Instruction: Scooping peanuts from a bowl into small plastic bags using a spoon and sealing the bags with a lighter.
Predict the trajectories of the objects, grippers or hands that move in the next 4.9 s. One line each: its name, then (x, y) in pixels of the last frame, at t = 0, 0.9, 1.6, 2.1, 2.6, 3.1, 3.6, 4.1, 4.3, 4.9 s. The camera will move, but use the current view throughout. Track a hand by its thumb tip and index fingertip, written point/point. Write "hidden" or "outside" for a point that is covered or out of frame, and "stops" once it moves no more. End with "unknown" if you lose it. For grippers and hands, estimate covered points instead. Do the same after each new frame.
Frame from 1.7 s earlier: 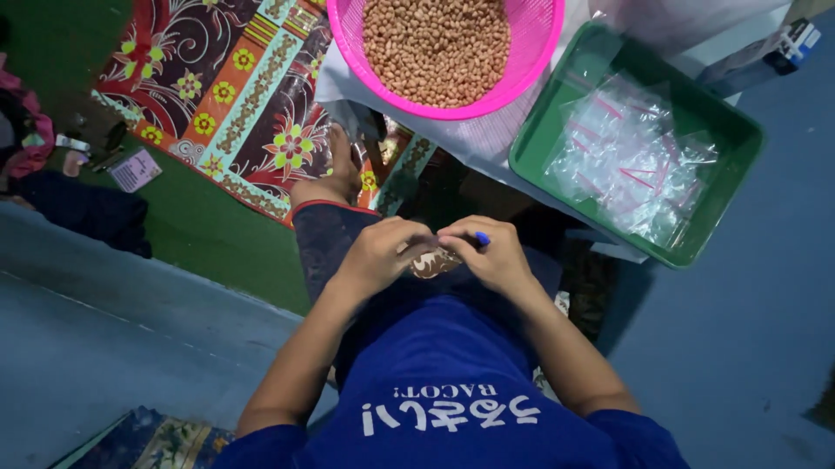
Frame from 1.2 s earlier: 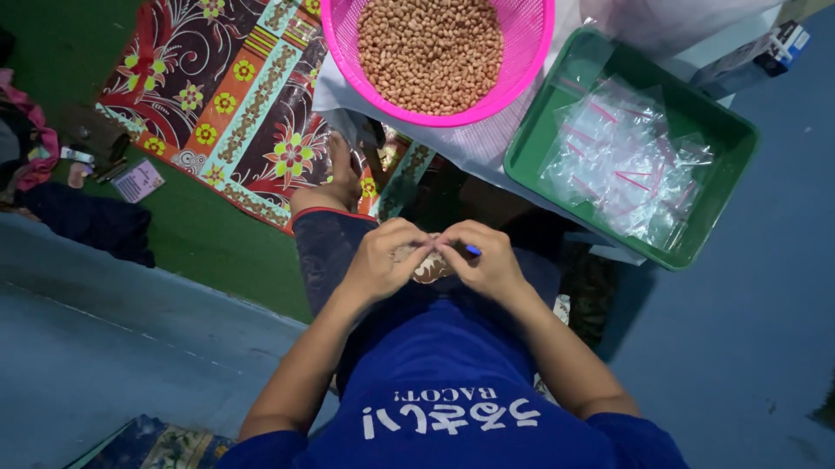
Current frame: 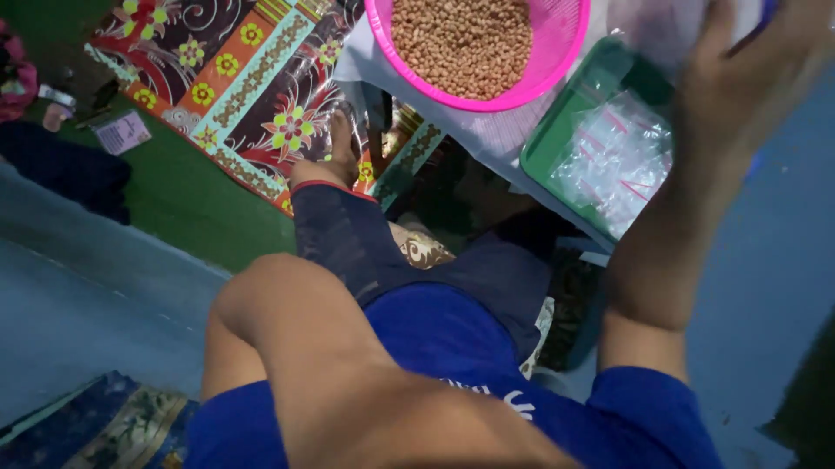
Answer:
blue plastic spoon: (754, 91) (646, 204) (693, 157) (588, 234) (511, 236) (505, 256) (501, 237) (524, 244) (499, 230) (509, 257)
small clear zip bag: hidden hidden hidden (577, 242) (459, 246) (450, 211) (456, 241) (462, 241) (469, 225) (450, 239)
left hand: (524, 462)/(561, 435) outside/(621, 454) (617, 383)/(653, 358) (564, 329)/(556, 324) (452, 237)/(452, 232) (427, 198)/(426, 197) (454, 233)/(457, 225) (447, 231)/(451, 225) (446, 233)/(446, 224) (443, 228)/(441, 234)
right hand: outside (599, 167)/(597, 159) (674, 117)/(676, 127) (612, 186)/(611, 196) (462, 228)/(465, 222) (466, 228)/(473, 219) (460, 229)/(459, 224) (469, 226)/(483, 220) (450, 238)/(462, 231) (455, 234)/(458, 232)

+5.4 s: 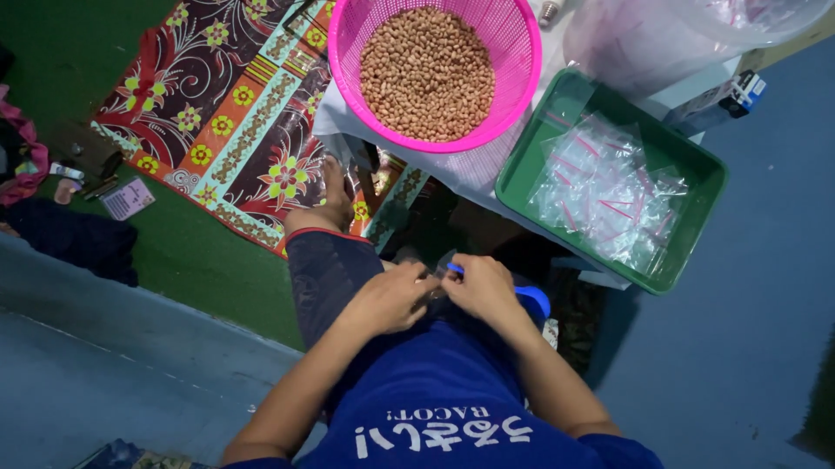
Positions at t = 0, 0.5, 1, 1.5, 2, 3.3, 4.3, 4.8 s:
blue plastic spoon: (502, 287) (535, 201) (449, 97) (449, 106) (459, 165) (478, 262) (509, 275) (567, 258)
small clear zip bag: (437, 274) (395, 232) (400, 239) (397, 233) (388, 198) (432, 277) (464, 241) hidden
left hand: (426, 306)/(432, 288) (382, 252)/(384, 242) (386, 252)/(387, 242) (388, 250)/(388, 242) (380, 211)/(375, 202) (432, 264)/(436, 260) (435, 265)/(432, 249) (427, 291)/(428, 278)
right hand: (447, 278)/(453, 281) (626, 210)/(559, 192) (459, 118)/(457, 101) (475, 122)/(470, 104) (511, 196)/(498, 174) (440, 263)/(439, 257) (486, 234)/(489, 235) unknown

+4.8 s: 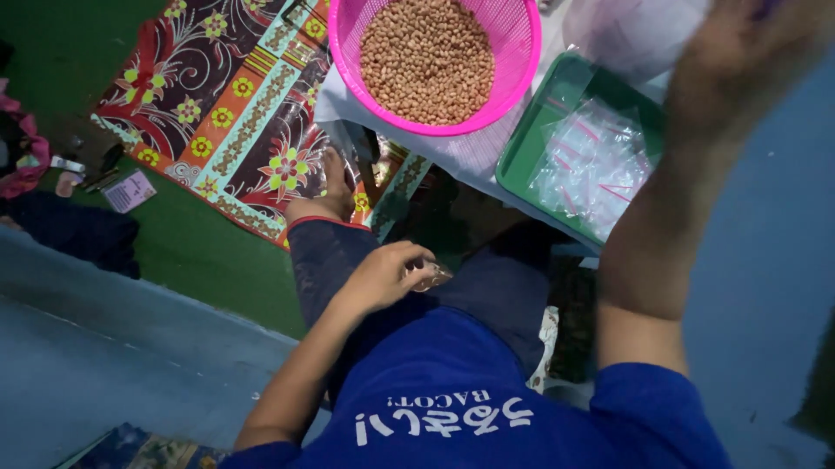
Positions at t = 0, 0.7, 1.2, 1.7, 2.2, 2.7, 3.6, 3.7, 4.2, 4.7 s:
blue plastic spoon: (570, 239) (635, 221) (637, 215) (631, 182) (640, 183) (662, 193) (534, 251) (512, 252) (503, 234) (472, 254)
small clear zip bag: hidden hidden hidden hidden hidden hidden (487, 243) (461, 268) (445, 244) (447, 241)
left hand: (430, 272)/(432, 260) (426, 277)/(430, 261) (422, 282)/(422, 267) (425, 281)/(426, 266) (425, 283)/(425, 267) (427, 283)/(427, 267) (450, 274)/(446, 217) (454, 272)/(451, 225) (434, 251)/(432, 244) (437, 262)/(432, 253)

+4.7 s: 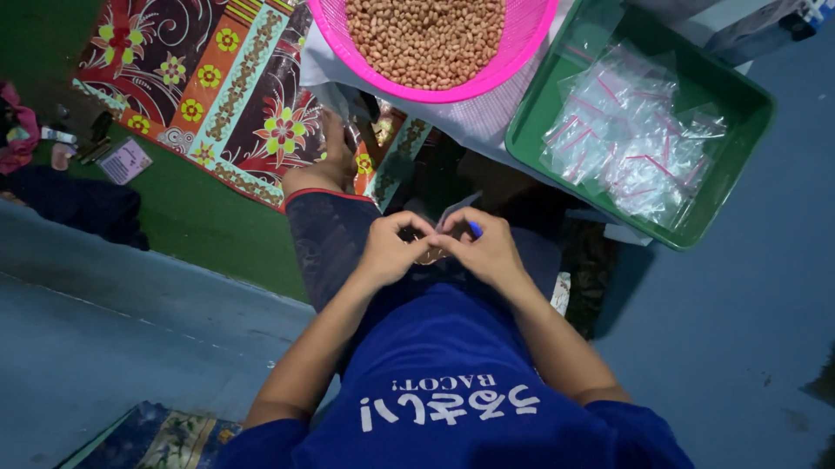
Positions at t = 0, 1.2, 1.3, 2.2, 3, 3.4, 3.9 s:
blue plastic spoon: (478, 233) (503, 245) (505, 248) (485, 53) (445, 51) (458, 47) (488, 51)
small clear zip bag: (451, 219) (440, 240) (440, 242) (418, 207) (418, 206) (408, 201) (411, 198)
left hand: (441, 240)/(435, 232) (431, 247)/(440, 236) (426, 243)/(434, 239) (398, 219)/(398, 211) stops
right hand: (434, 242)/(444, 231) (448, 244)/(459, 243) (449, 247)/(459, 244) (511, 84)/(508, 55) (471, 71)/(466, 49) (486, 71)/(480, 48) (515, 79)/(512, 51)

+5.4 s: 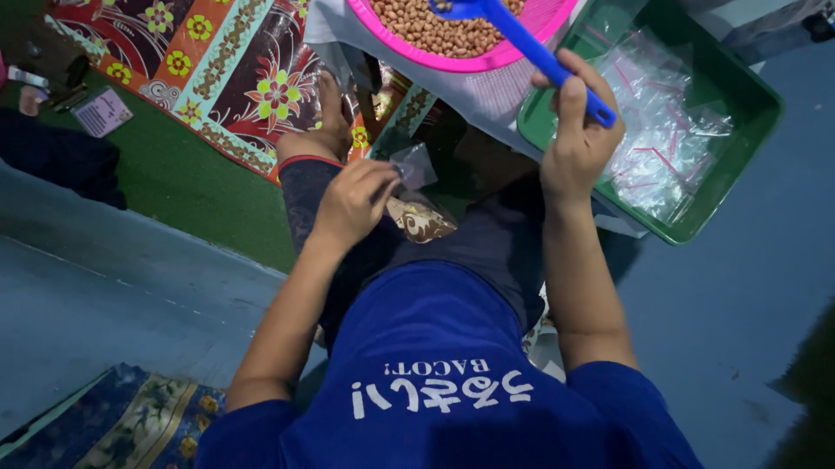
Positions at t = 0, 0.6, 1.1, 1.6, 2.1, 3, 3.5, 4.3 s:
blue plastic spoon: (532, 50) (475, 140) (451, 154) (530, 209) (498, 210) (495, 218) (513, 219) (511, 218)
small clear zip bag: (411, 168) (422, 123) (420, 117) (439, 166) (446, 212) (446, 216) stops
left hand: (399, 182)/(397, 175) (400, 127)/(381, 129) (406, 117)/(379, 124) (434, 175)/(422, 172) (450, 204)/(450, 194) (445, 206)/(445, 201) stops
right hand: (572, 85)/(564, 56) (523, 191)/(514, 167) (492, 221)/(485, 201) (510, 186)/(505, 176) (455, 203)/(455, 198) (453, 207)/(453, 204) stops

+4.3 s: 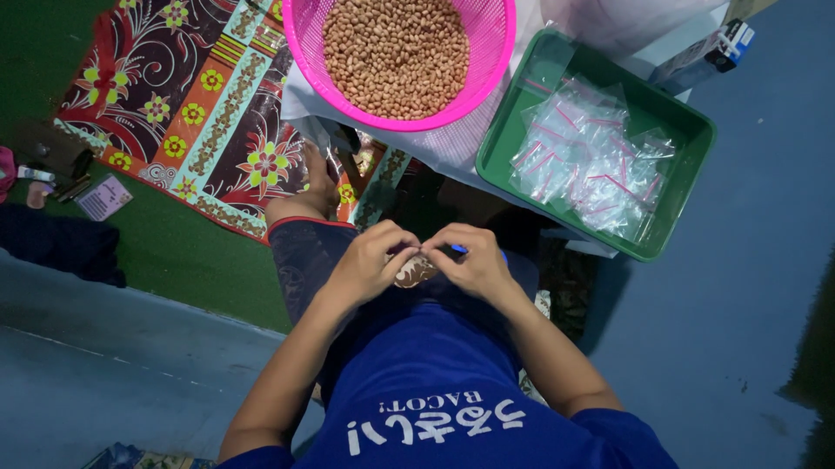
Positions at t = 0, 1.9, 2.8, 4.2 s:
blue plastic spoon: (478, 253) (673, 59) (629, 205) (477, 244)
left hand: (416, 250)/(416, 246) (387, 262)/(387, 255) (403, 265)/(403, 253) (418, 252)/(418, 250)
right hand: (425, 250)/(424, 252) outside (572, 171)/(569, 170) (435, 266)/(437, 257)

